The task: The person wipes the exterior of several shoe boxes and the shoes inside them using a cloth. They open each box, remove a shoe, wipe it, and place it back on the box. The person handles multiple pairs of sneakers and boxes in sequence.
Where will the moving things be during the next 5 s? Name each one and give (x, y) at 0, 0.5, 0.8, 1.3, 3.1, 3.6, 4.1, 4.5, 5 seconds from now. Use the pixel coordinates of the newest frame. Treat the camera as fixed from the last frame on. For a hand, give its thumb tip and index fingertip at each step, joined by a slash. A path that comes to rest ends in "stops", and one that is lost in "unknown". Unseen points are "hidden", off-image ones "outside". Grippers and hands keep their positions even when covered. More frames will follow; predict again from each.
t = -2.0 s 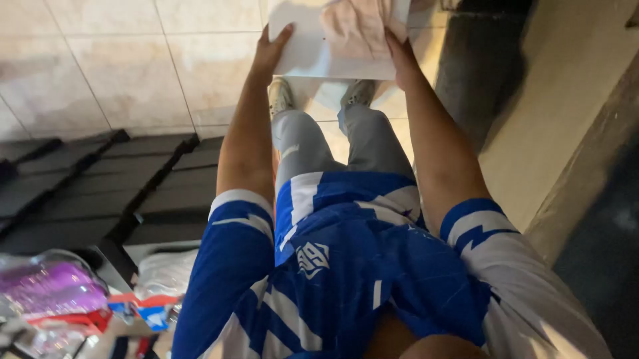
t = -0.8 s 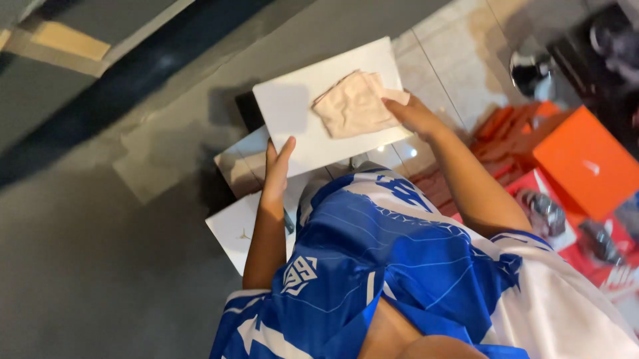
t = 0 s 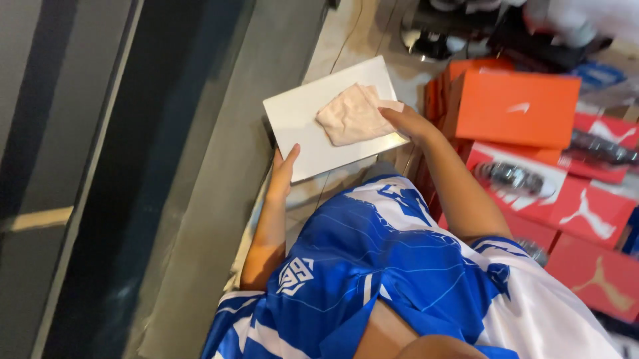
white Jordan shoe box: (335, 118) (324, 68) (359, 44) outside outside outside outside outside outside
pale pink cloth: (356, 115) (347, 59) (382, 33) outside hidden outside outside outside outside
left hand: (303, 139)/(282, 140) (291, 104)/(283, 102) (320, 88)/(316, 86) outside outside outside outside outside outside
right hand: (378, 110)/(389, 106) (366, 54)/(378, 48) (414, 23)/(413, 22) outside unknown

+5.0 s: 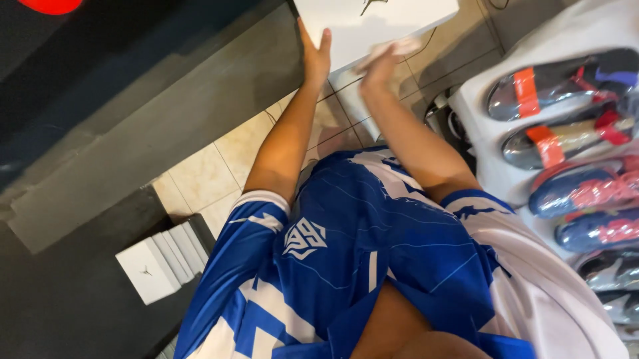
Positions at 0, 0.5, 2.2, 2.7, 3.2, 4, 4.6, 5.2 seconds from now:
white Jordan shoe box: (374, 18) (340, 34) (364, 6) (349, 3) outside outside outside outside
pale pink cloth: (391, 52) (312, 98) (286, 12) outside outside outside outside outside
left hand: (327, 33)/(298, 20) (328, 127)/(310, 87) (288, 12)/(293, 5) unknown
right hand: (397, 48)/(395, 45) (317, 90)/(308, 90) outside outside outside outside outside outside

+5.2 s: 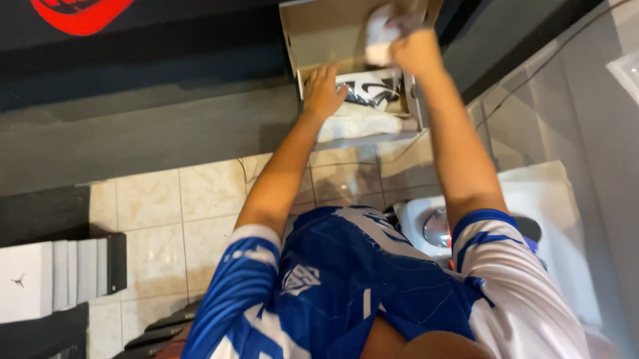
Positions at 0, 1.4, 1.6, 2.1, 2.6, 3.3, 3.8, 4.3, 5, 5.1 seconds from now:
pale pink cloth: (387, 35) (447, 141) (434, 166) (416, 180) (435, 184) (447, 170) (448, 164) (416, 182) (387, 118) (372, 104)
black and white sneaker: (364, 91) (341, 171) (380, 151) (414, 146) (443, 146) (453, 137) (415, 154) (415, 130) (363, 174) (350, 171)
left hand: (344, 83)/(334, 67) (289, 177)/(312, 167) (324, 169)/(335, 151) (375, 194)/(373, 133) (387, 196)/(390, 132) (406, 178)/(409, 123) (386, 119)/(403, 113) (394, 120)/(373, 75) (352, 173)/(356, 120) (327, 164)/(338, 125)
right hand: (401, 46)/(400, 46) (424, 153)/(431, 107) (420, 180)/(454, 134) (393, 207)/(420, 182) (414, 205)/(455, 175) (417, 194)/(455, 161) (431, 180)/(449, 142) (403, 211)/(415, 184) (396, 127)/(382, 96) (393, 118)/(371, 95)

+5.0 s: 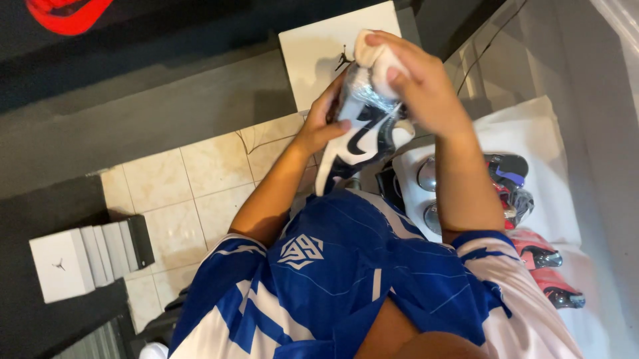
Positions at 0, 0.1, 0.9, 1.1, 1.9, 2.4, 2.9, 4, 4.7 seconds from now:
white Jordan shoe box: (334, 52) (334, 52) (334, 52) (334, 52) (334, 52) (334, 52) (334, 52) (362, 53) (363, 37)
pale pink cloth: (379, 62) (363, 49) (282, 135) (258, 137) (310, 107) (351, 126) (375, 106) (404, 73) (379, 65)
black and white sneaker: (361, 125) (352, 122) (272, 110) (269, 115) (289, 101) (336, 63) (346, 52) (362, 42) (368, 27)
left hand: (351, 125)/(349, 70) (325, 120)/(332, 78) (257, 197)/(208, 103) (218, 152)/(242, 123) (261, 122)/(247, 80) (338, 68)/(334, 40) (352, 57)/(344, 22) (329, 62)/(320, 50) (360, 54)/(353, 20)
right hand: (389, 70)/(373, 39) (386, 62)/(361, 40) (275, 137)/(285, 95) (246, 166)/(270, 110) (308, 116)/(305, 94) (368, 101)/(358, 116) (391, 82)/(416, 88) (422, 52)/(443, 53) (388, 38)/(402, 17)

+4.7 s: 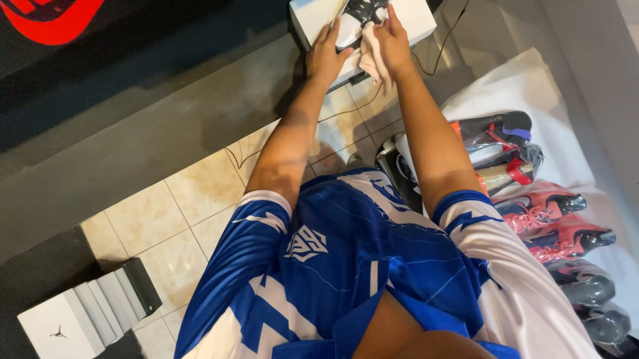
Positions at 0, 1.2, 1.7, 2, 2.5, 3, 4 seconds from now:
pale pink cloth: (373, 58) (144, 270) outside (72, 333) (62, 291) (62, 268) (180, 236)
black and white sneaker: (359, 20) (270, 97) stops
white Jordan shoe box: (58, 331) hidden hidden hidden (69, 326) (44, 318) (96, 234)
left hand: (350, 50)/(338, 16) (149, 283)/(137, 285) outside outside (98, 338)/(117, 337) (50, 349)/(68, 345) (72, 252)/(82, 247)
right hand: (379, 28)/(389, 4) (164, 272)/(151, 263) (92, 358)/(80, 358) (57, 334)/(57, 330) (47, 295)/(52, 289) (45, 275)/(59, 265) (163, 232)/(183, 222)

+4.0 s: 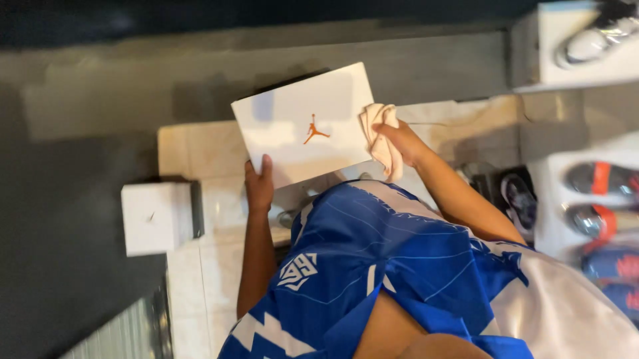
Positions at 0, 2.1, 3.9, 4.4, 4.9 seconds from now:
pale pink cloth: (381, 138) hidden (339, 54) (343, 53) (387, 17)
white Jordan shoe box: (308, 126) (354, 49) stops
left hand: (267, 154)/(258, 157) (308, 72)/(295, 76) (300, 76)/(294, 77) (304, 70)/(299, 72) (306, 71)/(298, 78)

